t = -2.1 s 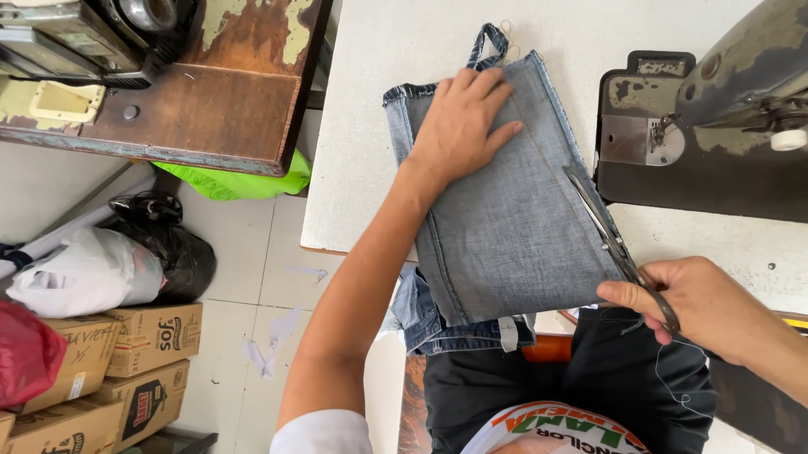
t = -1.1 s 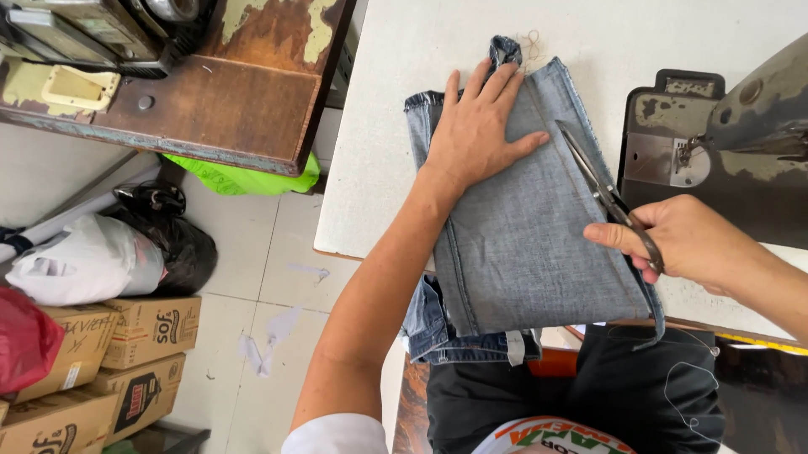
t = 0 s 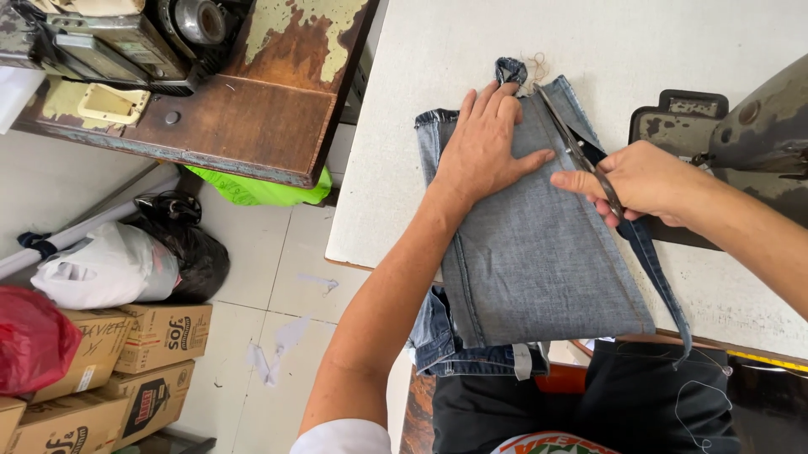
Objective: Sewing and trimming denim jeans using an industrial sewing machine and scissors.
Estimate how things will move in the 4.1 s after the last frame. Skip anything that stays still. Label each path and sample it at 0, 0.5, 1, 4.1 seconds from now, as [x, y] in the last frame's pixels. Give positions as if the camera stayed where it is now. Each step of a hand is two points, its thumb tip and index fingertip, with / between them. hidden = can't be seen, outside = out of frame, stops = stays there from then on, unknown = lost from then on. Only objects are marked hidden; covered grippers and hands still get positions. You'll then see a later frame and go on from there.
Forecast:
blue denim jeans: [530, 240] [524, 280] [519, 282] [430, 319]
metal tailor scissors: [579, 156] [595, 215] [604, 213] hidden
left hand: [551, 154]/[515, 125] [561, 223]/[527, 176] [559, 230]/[508, 147] outside
right hand: [548, 179]/[596, 202] [571, 241]/[620, 273] [583, 243]/[638, 280] outside

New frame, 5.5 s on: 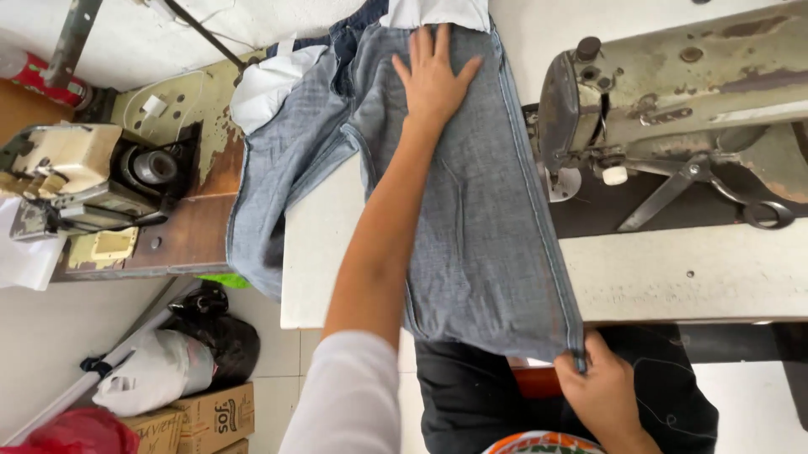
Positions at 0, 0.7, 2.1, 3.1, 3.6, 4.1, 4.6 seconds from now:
blue denim jeans: [436, 177] [407, 178] [390, 172] [406, 168] [405, 193] [409, 183] [408, 178]
left hand: [476, 58]/[444, 22] [486, 186]/[508, 166] [514, 229]/[522, 221] [514, 208]/[518, 219] [506, 168]/[504, 167] [537, 186]/[536, 159] [554, 226]/[539, 164]
right hand: [571, 359]/[579, 365] [574, 196]/[576, 172] [512, 249]/[526, 236] [622, 203]/[632, 184] [524, 234]/[529, 262] [544, 298]/[590, 325] [559, 176]/[618, 190]

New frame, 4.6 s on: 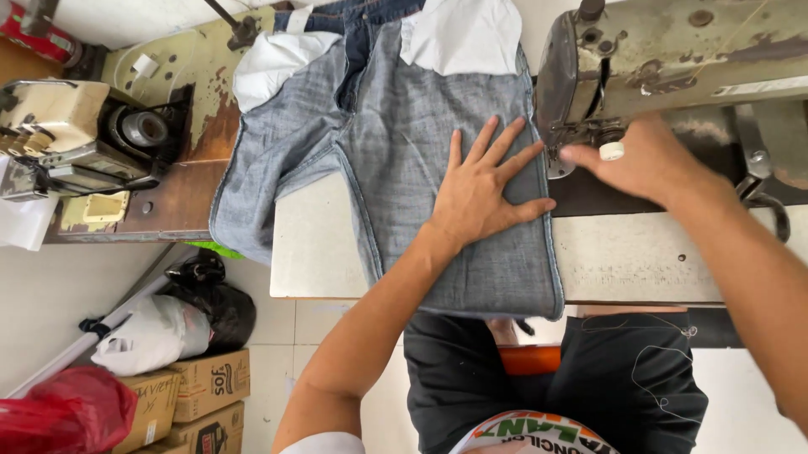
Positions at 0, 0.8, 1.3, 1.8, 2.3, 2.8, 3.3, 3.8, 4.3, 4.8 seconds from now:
blue denim jeans: [404, 151] [410, 160] [428, 224] [442, 236] [450, 236] [445, 280] [498, 244] [408, 170] [403, 245] [400, 281]
left hand: [552, 207]/[541, 142] [220, 244]/[218, 243] [354, 271]/[339, 276] [350, 242]/[360, 265] [362, 264]/[379, 278] [270, 223]/[267, 214] [511, 147]/[508, 143] [387, 15]/[376, 9] [466, 396]/[442, 381] [444, 401]/[445, 399]
right hand: [561, 155]/[621, 173] [512, 328]/[503, 319] [347, 394]/[329, 406] [359, 409]/[389, 385] [375, 325]/[388, 342] outside/[490, 451] [570, 411]/[552, 385] [484, 350]/[472, 334] [468, 337]/[484, 306] [499, 371]/[489, 367]

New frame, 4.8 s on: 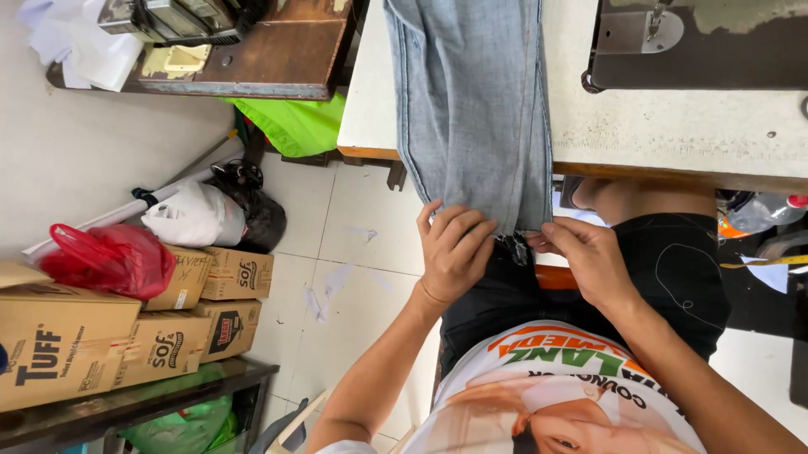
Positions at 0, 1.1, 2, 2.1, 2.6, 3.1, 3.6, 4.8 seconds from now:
blue denim jeans: [473, 113] [502, 106] [495, 84] [495, 82] [501, 93] [499, 88] [494, 67] [494, 78]
left hand: [493, 231]/[497, 224] outside outside outside outside outside outside outside
right hand: [547, 228]/[536, 226] [590, 286]/[612, 303] [595, 282]/[607, 297] [595, 282]/[610, 298] [591, 288]/[606, 304] [550, 36]/[556, 25] outside [541, 10]/outside

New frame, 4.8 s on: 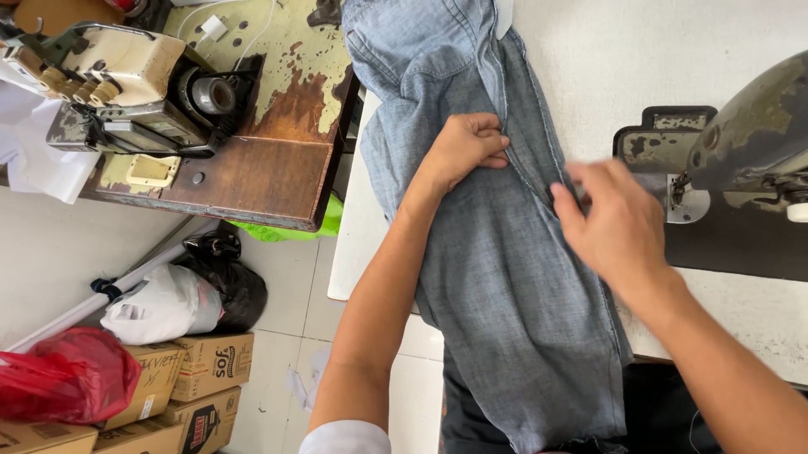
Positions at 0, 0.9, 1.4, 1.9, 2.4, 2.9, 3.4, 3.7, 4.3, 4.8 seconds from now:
blue denim jeans: [499, 233] [449, 192] [487, 244] [515, 254] [519, 243] [536, 213] [531, 210] [537, 211] [542, 210] [548, 214]
left hand: [507, 143]/[507, 135] [295, 155]/[290, 136] [571, 206]/[577, 192] [670, 233]/[661, 225] [674, 272]/[662, 224] [691, 245]/[686, 177] [687, 252]/[682, 180] [691, 255]/[682, 183] [690, 244]/[687, 167] [691, 238]/[686, 171]
right hand: [553, 189]/[568, 172] [554, 172]/[547, 171] [604, 284]/[605, 275] [667, 336]/[669, 299] [709, 201]/[749, 197] [700, 199]/[729, 212] [699, 200]/[727, 217] [704, 195]/[730, 215] outside outside

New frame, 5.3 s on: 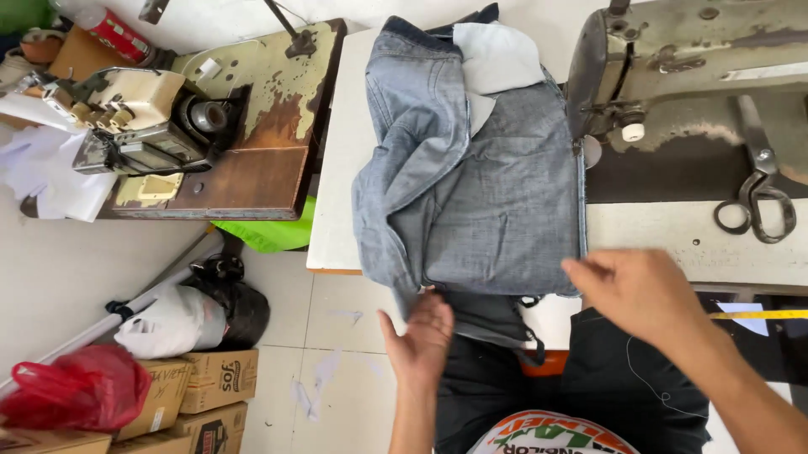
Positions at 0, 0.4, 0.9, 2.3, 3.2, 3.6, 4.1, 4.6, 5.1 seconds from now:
blue denim jeans: [473, 183] [474, 171] [477, 166] [488, 208] [490, 222] [485, 214] [481, 211] [478, 179] [472, 161]
left hand: [384, 309]/[423, 295] [306, 168]/[303, 161] [391, 290]/[399, 282] [417, 294]/[433, 293] [428, 293]/[432, 307] [403, 285]/[407, 303] [590, 223]/[593, 188] [572, 287]/[588, 277] [562, 246]/[547, 185]
right hand: [579, 251]/[594, 280] [620, 142]/[646, 155] [590, 284]/[587, 302] [585, 318]/[583, 328] [598, 331]/[593, 319] [605, 342]/[601, 352] [593, 360]/[595, 372] [588, 257]/[582, 235] [579, 270]/[583, 244]

